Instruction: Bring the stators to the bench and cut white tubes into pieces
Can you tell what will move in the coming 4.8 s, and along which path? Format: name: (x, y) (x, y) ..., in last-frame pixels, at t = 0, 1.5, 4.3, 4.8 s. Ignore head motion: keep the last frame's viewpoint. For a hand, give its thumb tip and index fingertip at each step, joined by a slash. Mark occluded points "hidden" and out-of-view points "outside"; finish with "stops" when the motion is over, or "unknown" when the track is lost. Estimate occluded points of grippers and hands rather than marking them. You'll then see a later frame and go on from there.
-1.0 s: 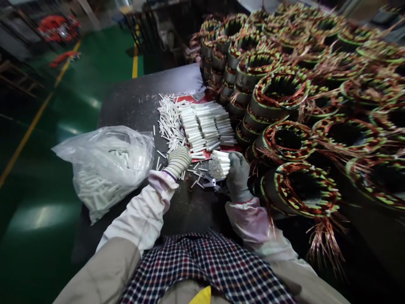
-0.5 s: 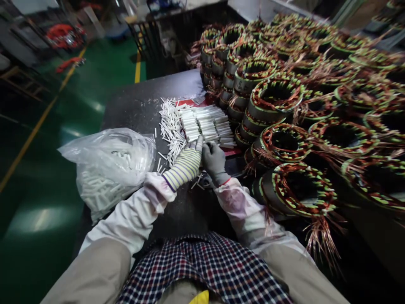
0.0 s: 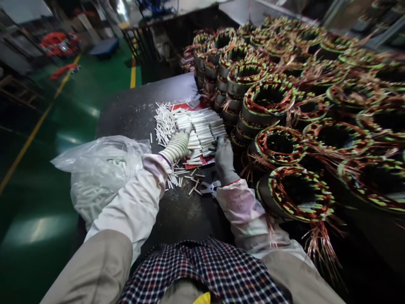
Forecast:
clear plastic bag of white tubes: (104, 176) (104, 176) (102, 196) (95, 201)
left hand: (191, 153)/(192, 128) (150, 152)/(161, 149) (103, 230)/(109, 219) (101, 235)/(105, 223)
right hand: (219, 138)/(215, 140) (201, 163)/(202, 160) unknown

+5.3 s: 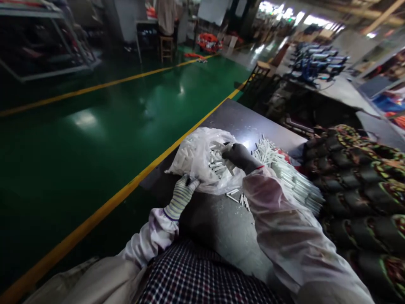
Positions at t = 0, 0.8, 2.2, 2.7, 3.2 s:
clear plastic bag of white tubes: (206, 159) (231, 161) stops
right hand: (226, 157)/(224, 154) (246, 211)/(244, 201) (248, 206)/(255, 200) (245, 208)/(248, 198) (246, 203)/(248, 202)

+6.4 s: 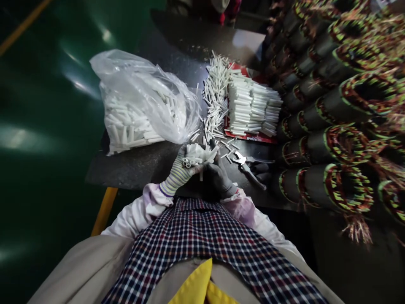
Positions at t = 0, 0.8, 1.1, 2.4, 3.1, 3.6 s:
bundle of white tubes: (197, 155) (190, 161) (190, 161) (188, 160) (183, 165) (193, 165)
left hand: (204, 166)/(193, 145) (201, 173)/(186, 145) (201, 175)/(185, 143) (195, 160)/(188, 147) (189, 164)/(182, 153) (201, 175)/(188, 149)
right hand: (206, 161)/(205, 146) (200, 156)/(194, 145) (199, 155)/(192, 141) (231, 149)/(234, 133) (202, 167)/(197, 160) (203, 161)/(197, 156)

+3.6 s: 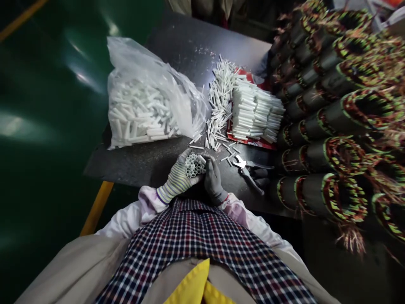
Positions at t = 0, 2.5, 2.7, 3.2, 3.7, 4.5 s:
bundle of white tubes: (195, 165) (185, 161) (179, 152) (178, 154) (179, 161) (184, 164)
thin white tube piece: hidden hidden hidden hidden (194, 144) (197, 158)
left hand: (202, 176)/(191, 149) (185, 154)/(183, 149) (176, 139)/(178, 141) (174, 140)/(178, 142) (176, 145)/(182, 147) (181, 153)/(183, 150)
right hand: (206, 162)/(200, 156) (190, 161)/(187, 150) (203, 138)/(200, 134) (203, 138)/(201, 136) (201, 150)/(200, 148) (207, 164)/(207, 162)

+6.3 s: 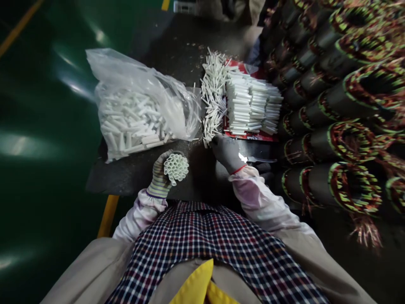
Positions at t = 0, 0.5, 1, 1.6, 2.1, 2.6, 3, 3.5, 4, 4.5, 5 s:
bundle of white tubes: (176, 167) (182, 168) (183, 166) (190, 172) (190, 174) (183, 167) (180, 165) (179, 165) (182, 165) (185, 161) (185, 162)
few thin white tube pieces: hidden (209, 146) (202, 167) (201, 161) hidden hidden hidden hidden hidden hidden hidden
few thin white tube pieces: hidden hidden hidden hidden hidden hidden hidden hidden hidden (205, 157) (203, 169)
left hand: (170, 150)/(177, 153) (177, 151)/(184, 154) (177, 148)/(184, 151) (185, 153)/(192, 156) (189, 155)/(196, 159) (178, 150)/(186, 153) (174, 148)/(182, 150) (172, 149)/(181, 150) (175, 149)/(184, 151) (178, 147)/(184, 149) (177, 146)/(183, 148)
right hand: (214, 141)/(215, 142) (211, 150)/(215, 152) (207, 178)/(209, 177) (203, 169)/(206, 170) (197, 171)/(206, 181) (228, 153)/(227, 152) (206, 150)/(202, 147) (219, 145)/(219, 146) (219, 141)/(221, 139) (209, 163)/(211, 164) (211, 173)/(208, 172)

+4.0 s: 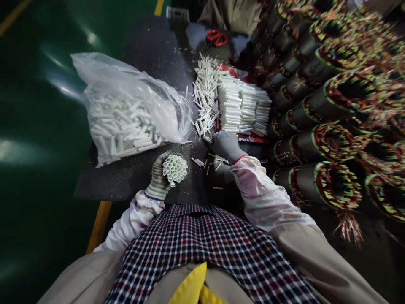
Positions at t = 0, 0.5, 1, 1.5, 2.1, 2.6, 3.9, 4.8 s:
few thin white tube pieces: hidden (198, 159) (196, 171) (196, 171) (194, 172) (192, 166) hidden hidden
few thin white tube pieces: hidden hidden hidden hidden hidden hidden (202, 143) (191, 165)
right hand: (211, 143)/(214, 142) (201, 165)/(204, 167) (203, 176)/(201, 175) (201, 174)/(199, 174) (198, 175)/(199, 179) (191, 171)/(195, 174) (206, 146)/(206, 151) (203, 171)/(200, 169)

